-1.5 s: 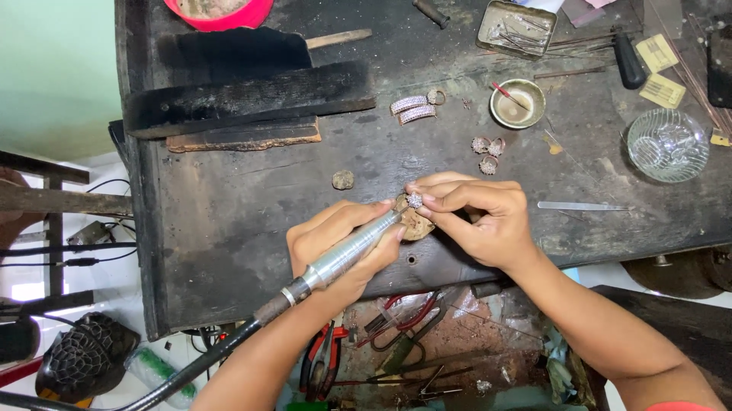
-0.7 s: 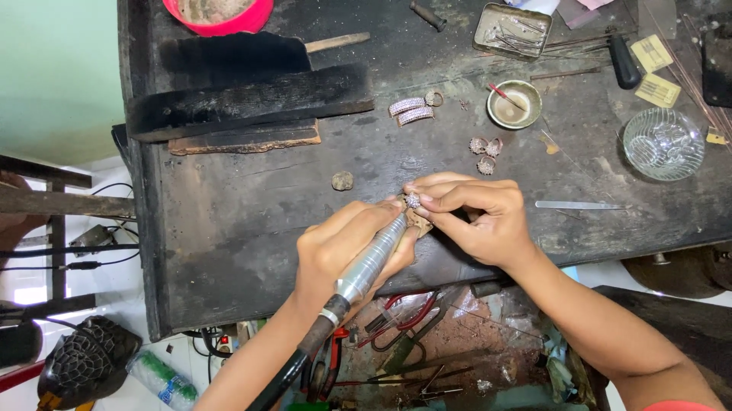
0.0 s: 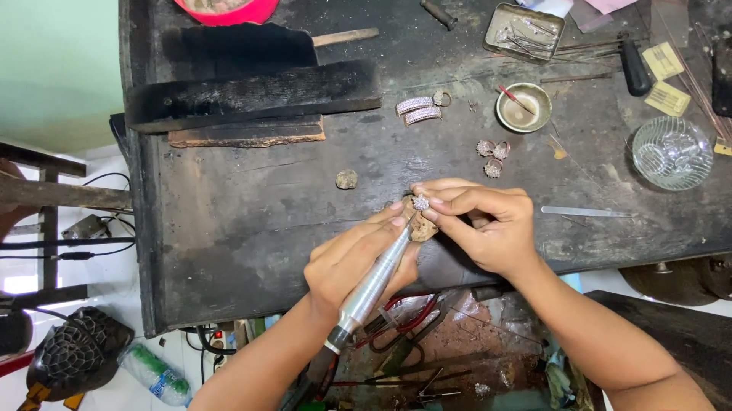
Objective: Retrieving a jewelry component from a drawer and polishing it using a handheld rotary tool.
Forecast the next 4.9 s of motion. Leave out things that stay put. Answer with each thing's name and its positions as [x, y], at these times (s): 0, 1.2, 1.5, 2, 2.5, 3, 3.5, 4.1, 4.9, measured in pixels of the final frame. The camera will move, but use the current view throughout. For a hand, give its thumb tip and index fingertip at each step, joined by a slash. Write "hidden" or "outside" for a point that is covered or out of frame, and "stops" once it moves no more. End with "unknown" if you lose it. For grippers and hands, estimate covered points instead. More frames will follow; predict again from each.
silver flex-shaft rotary tool handpiece: [372, 284] [369, 285] [372, 283] [374, 279] [375, 273] [359, 271] [359, 275] [361, 272] [344, 260]
left hand: [417, 242]/[409, 230] [415, 240]/[405, 229] [414, 241]/[406, 228] [420, 241]/[411, 228] [418, 238]/[411, 226] [408, 242]/[395, 227] [411, 241]/[397, 228] [409, 236]/[399, 226] [401, 233]/[390, 223]

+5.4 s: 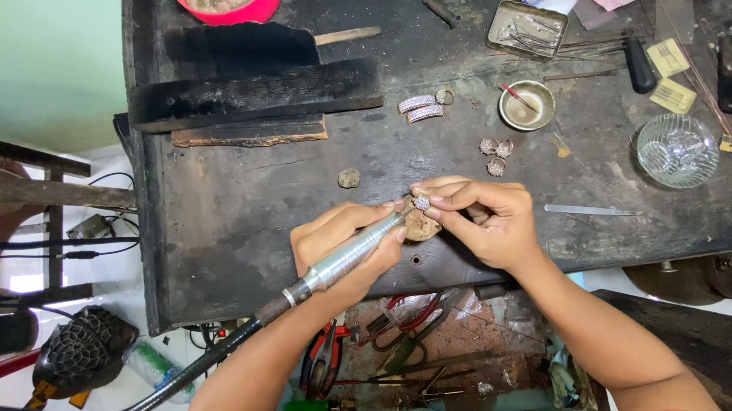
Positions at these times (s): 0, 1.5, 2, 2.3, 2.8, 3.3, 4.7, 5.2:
silver flex-shaft rotary tool handpiece: [347, 255] [380, 277] [369, 287] [380, 286] [384, 285] [386, 284] [394, 273] [380, 288]
left hand: [407, 225]/[392, 212] [421, 236]/[413, 223] [417, 243]/[409, 230] [419, 238]/[414, 229] [421, 236]/[417, 230] [424, 236]/[419, 227] [433, 232]/[424, 224] [421, 240]/[417, 231]

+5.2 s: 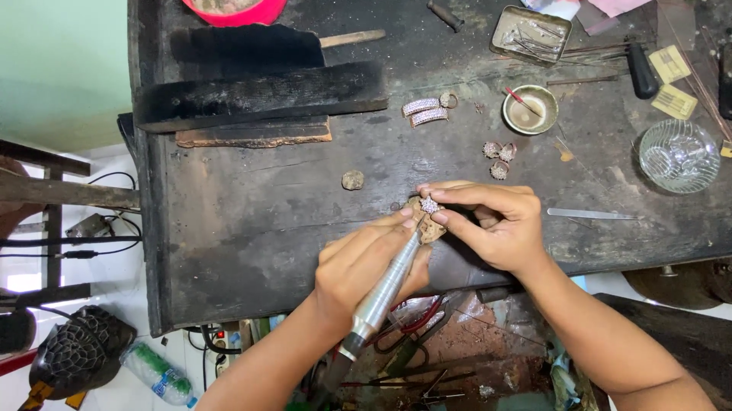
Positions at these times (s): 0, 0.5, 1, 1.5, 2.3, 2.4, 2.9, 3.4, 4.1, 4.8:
silver flex-shaft rotary tool handpiece: [384, 291] [390, 296] [381, 288] [354, 256] [358, 254] [358, 254] [364, 259] [379, 261] [371, 275] [370, 273]
left hand: [426, 243]/[421, 234] [429, 243]/[424, 231] [425, 241]/[418, 228] [413, 233]/[401, 217] [412, 230]/[402, 210] [413, 228]/[402, 210] [418, 228]/[409, 210] [423, 226]/[419, 217] [420, 243]/[412, 225] [417, 244]/[404, 229]
right hand: [430, 214]/[434, 198] [434, 210]/[438, 202] [426, 205]/[427, 183] [431, 210]/[433, 193] [437, 211]/[441, 200] [437, 209]/[440, 200] [437, 208]/[440, 206] [434, 209]/[437, 204] [439, 208]/[441, 201] [436, 211]/[436, 194]

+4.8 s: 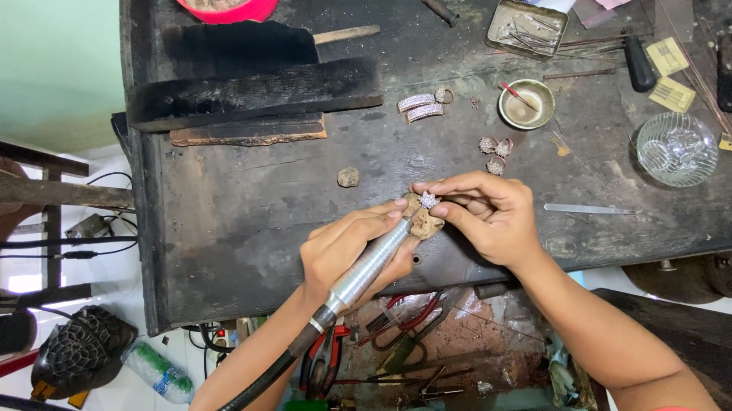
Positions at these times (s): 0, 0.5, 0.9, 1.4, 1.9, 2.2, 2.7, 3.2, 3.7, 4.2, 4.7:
silver flex-shaft rotary tool handpiece: [365, 269] [367, 268] [368, 262] [375, 263] [367, 272] [371, 280] [373, 280] [378, 272] [377, 263] [376, 283] [379, 284]
left hand: [413, 240]/[399, 226] [411, 238]/[400, 225] [411, 238]/[403, 222] [420, 235]/[409, 222] [417, 239]/[406, 228] [418, 237]/[409, 229] [415, 239]/[408, 230] [421, 241]/[416, 229] [423, 233]/[414, 226] [419, 236]/[413, 233] [422, 237]/[416, 231]

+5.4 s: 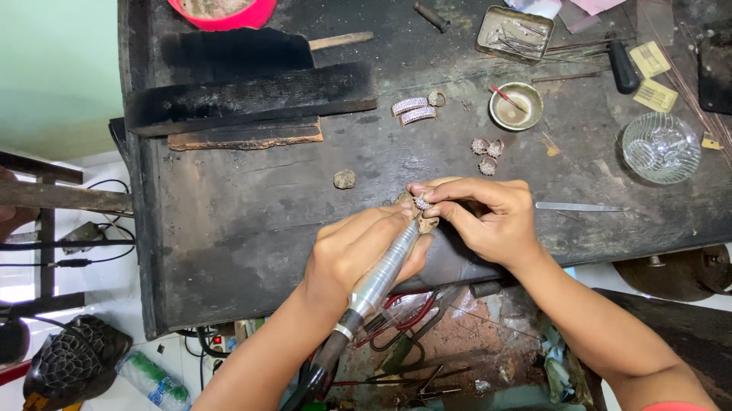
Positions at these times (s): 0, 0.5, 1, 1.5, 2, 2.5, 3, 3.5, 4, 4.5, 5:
silver flex-shaft rotary tool handpiece: [382, 274] [358, 272] [360, 272] [307, 233] [304, 222] [311, 222] [338, 251] [355, 267] [358, 264] [354, 264] [350, 261]
ring with flower-shaped gem cluster: [422, 202] [422, 202] [422, 199] [445, 217] [454, 213] [452, 207] [433, 194] [422, 198] [420, 200] [412, 198] [412, 197]
left hand: [424, 232]/[414, 227] [407, 242]/[396, 232] [408, 240]/[395, 231] [351, 197]/[341, 189] [346, 185]/[339, 187] [354, 187]/[346, 186] [383, 225]/[374, 209] [402, 246]/[389, 227] [402, 244]/[389, 225] [398, 240]/[384, 223] [395, 238]/[379, 222]
right hand: [424, 202]/[427, 201] [426, 206]/[427, 193] [427, 203]/[425, 190] [446, 227]/[453, 209] [459, 229]/[465, 203] [465, 227]/[469, 197] [435, 202]/[441, 185] [427, 202]/[422, 184] [426, 203]/[424, 191] [419, 203]/[417, 194] [418, 201]/[416, 192]

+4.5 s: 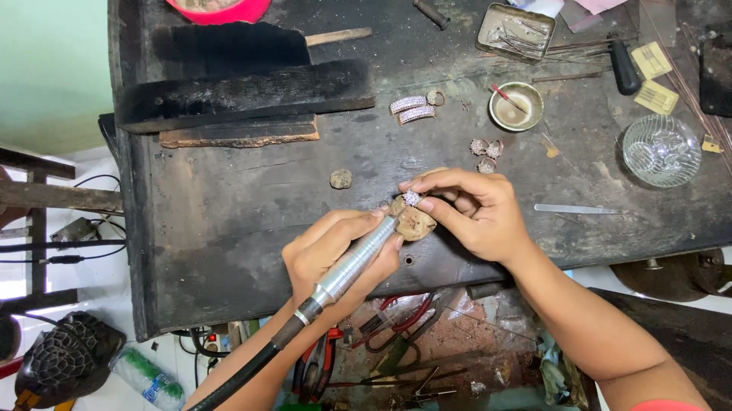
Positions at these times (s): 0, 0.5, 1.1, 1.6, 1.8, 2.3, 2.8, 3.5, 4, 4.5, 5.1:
silver flex-shaft rotary tool handpiece: [352, 265] [348, 262] [342, 258] [342, 254] [341, 249] [340, 240] [341, 233] [358, 236] [283, 200] [303, 200] [335, 254]
left hand: [397, 241]/[383, 224] [395, 238]/[377, 222] [393, 234]/[374, 222] [391, 229]/[377, 217] [394, 231]/[377, 218] [392, 221]/[377, 208] [395, 218]/[378, 205] [404, 209]/[383, 211] [328, 176]/[318, 193] [329, 174]/[317, 200] [387, 224]/[370, 224]

